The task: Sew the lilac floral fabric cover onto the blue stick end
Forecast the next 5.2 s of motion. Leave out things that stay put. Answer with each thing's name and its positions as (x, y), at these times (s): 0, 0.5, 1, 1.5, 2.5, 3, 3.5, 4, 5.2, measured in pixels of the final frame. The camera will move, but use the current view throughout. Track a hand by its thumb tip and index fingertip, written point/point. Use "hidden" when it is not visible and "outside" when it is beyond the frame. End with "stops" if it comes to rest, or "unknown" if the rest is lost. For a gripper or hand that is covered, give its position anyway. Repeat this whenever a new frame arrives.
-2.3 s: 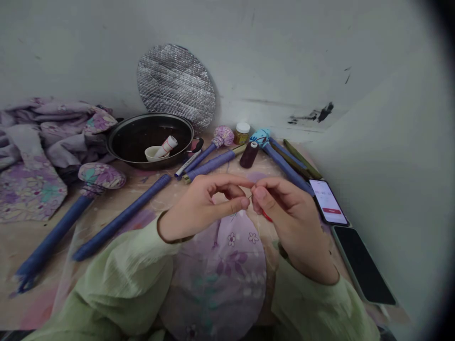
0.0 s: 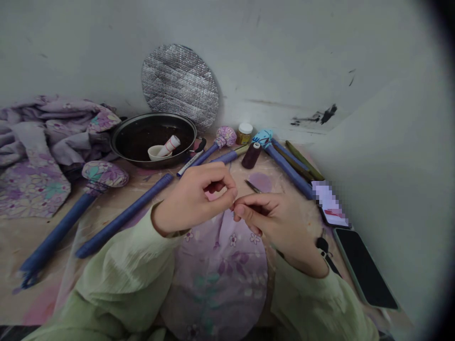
sewing needle with dark thread: (234, 203) (239, 197) (255, 196) (254, 196) (250, 194) (245, 193) (248, 192) (248, 194) (248, 188)
left hand: (234, 190)/(230, 201) (243, 191)/(238, 201) (260, 204)/(258, 204) (261, 202)/(256, 201) (246, 193)/(248, 200) (242, 193)/(246, 199) (240, 191)/(255, 196) (247, 197)/(256, 195) (239, 188)/(241, 192)
right hand: (231, 206)/(236, 221) (230, 208)/(235, 222) (260, 193)/(257, 192) (255, 195)/(250, 197) (253, 191)/(249, 179) (247, 194)/(242, 193) (253, 190)/(247, 195) (251, 192)/(246, 195) (254, 195)/(250, 198)

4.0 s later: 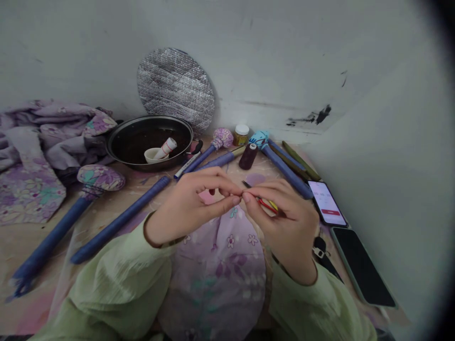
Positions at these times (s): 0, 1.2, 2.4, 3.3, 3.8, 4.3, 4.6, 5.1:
sewing needle with dark thread: (242, 195) (241, 190) (245, 198) (248, 198) (251, 196) stops
left hand: (241, 199)/(250, 197) (233, 190)/(235, 194) (247, 196)/(255, 196) (249, 198)/(246, 212) (252, 199)/(246, 214) (247, 193)/(249, 212) (246, 188)/(253, 193) (254, 194)/(256, 211)
right hand: (245, 193)/(240, 197) (248, 196)/(244, 199) (246, 202)/(242, 210) (253, 197)/(247, 205) (257, 193)/(254, 203) (257, 194)/(255, 204) (257, 193)/(252, 201) (255, 194)/(250, 202)

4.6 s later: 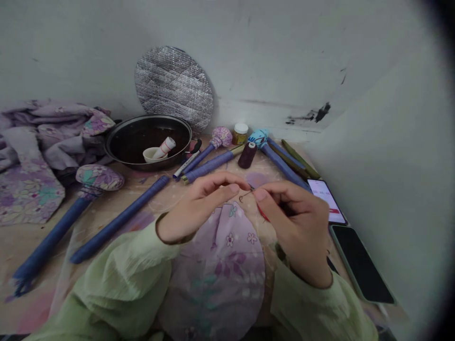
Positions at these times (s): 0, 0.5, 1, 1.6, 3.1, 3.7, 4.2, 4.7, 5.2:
sewing needle with dark thread: (248, 193) (250, 193) (253, 195) (254, 193) (259, 192) (260, 192) (261, 192) (264, 189) (264, 188)
left hand: (244, 186)/(251, 191) (252, 193)/(254, 209) (256, 196)/(255, 214) (258, 198)/(255, 216) (258, 202)/(257, 222) (255, 199)/(259, 221) (257, 202)/(258, 223) (256, 204)/(258, 224) (248, 197)/(260, 219)
right hand: (255, 192)/(250, 199) (252, 193)/(248, 201) (255, 193)/(251, 200) (257, 189)/(253, 196) (264, 187)/(261, 194) (263, 187)/(261, 194) (265, 185)/(262, 192) (268, 184)/(267, 190) (270, 184)/(268, 189)

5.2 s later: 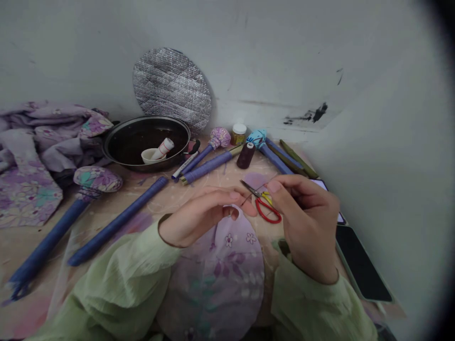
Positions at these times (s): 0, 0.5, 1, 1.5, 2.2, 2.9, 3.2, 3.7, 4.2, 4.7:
sewing needle with dark thread: (262, 189) (262, 189) (261, 190) (252, 186) (237, 211) (275, 208) (286, 205) (283, 213) (283, 216) (286, 221)
left hand: (246, 197)/(257, 219) (248, 209)/(256, 221) (245, 213)/(255, 226) (230, 197)/(237, 211) (215, 167)/(222, 182) (230, 210)/(229, 201) (232, 208)/(232, 199) (284, 221)/(280, 210) (288, 219)/(283, 211) (292, 225)/(280, 220)
right hand: (267, 184)/(265, 189) (268, 183)/(266, 190) (267, 184)/(264, 190) (257, 185)/(254, 191) (240, 232)/(242, 241) (281, 205)/(276, 200) (302, 202)/(295, 197) (285, 213)/(286, 206) (285, 220)/(284, 211) (284, 226)/(284, 221)

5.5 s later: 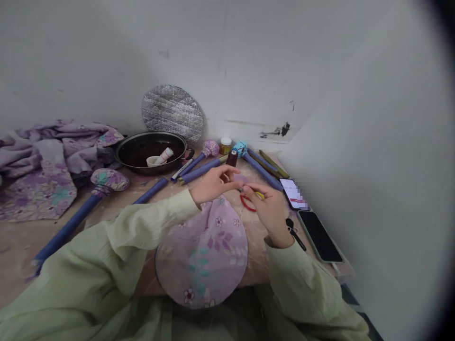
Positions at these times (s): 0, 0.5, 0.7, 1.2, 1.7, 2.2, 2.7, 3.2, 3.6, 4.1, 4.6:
round lilac floral fabric piece: (203, 252) (203, 252) (203, 252) (203, 254) (201, 253) (205, 229) (208, 187) (208, 189) (209, 186) (211, 192) (209, 190)
left hand: (240, 182)/(239, 177) (213, 203)/(213, 197) unknown
right hand: (244, 186)/(243, 187) (246, 189)/(246, 185) (235, 188)/(235, 184) (219, 196)/(217, 192) (220, 195)/(217, 190) (225, 192)/(224, 178) (217, 172)/(217, 173) (216, 175)/(214, 174) (220, 172)/(218, 171) (215, 176)/(213, 176) (218, 177)/(215, 175)

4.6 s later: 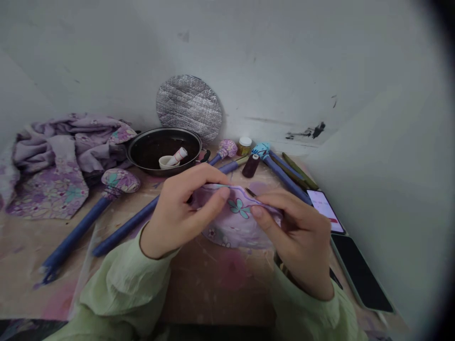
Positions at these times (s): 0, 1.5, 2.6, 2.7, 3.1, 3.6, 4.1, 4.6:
left hand: (228, 188)/(234, 191) (234, 200)/(245, 195) (235, 195)/(241, 201) (234, 198)/(242, 203) (227, 193)/(239, 193) (235, 200)/(246, 201) (234, 203)/(248, 204) (223, 196)/(234, 197)
right hand: (251, 207)/(249, 208) (239, 213)/(239, 212) (238, 212)/(231, 210) (238, 212)/(235, 210) (242, 212)/(236, 214) (243, 208)/(250, 205) (242, 208)/(240, 201) (246, 207)/(245, 204)

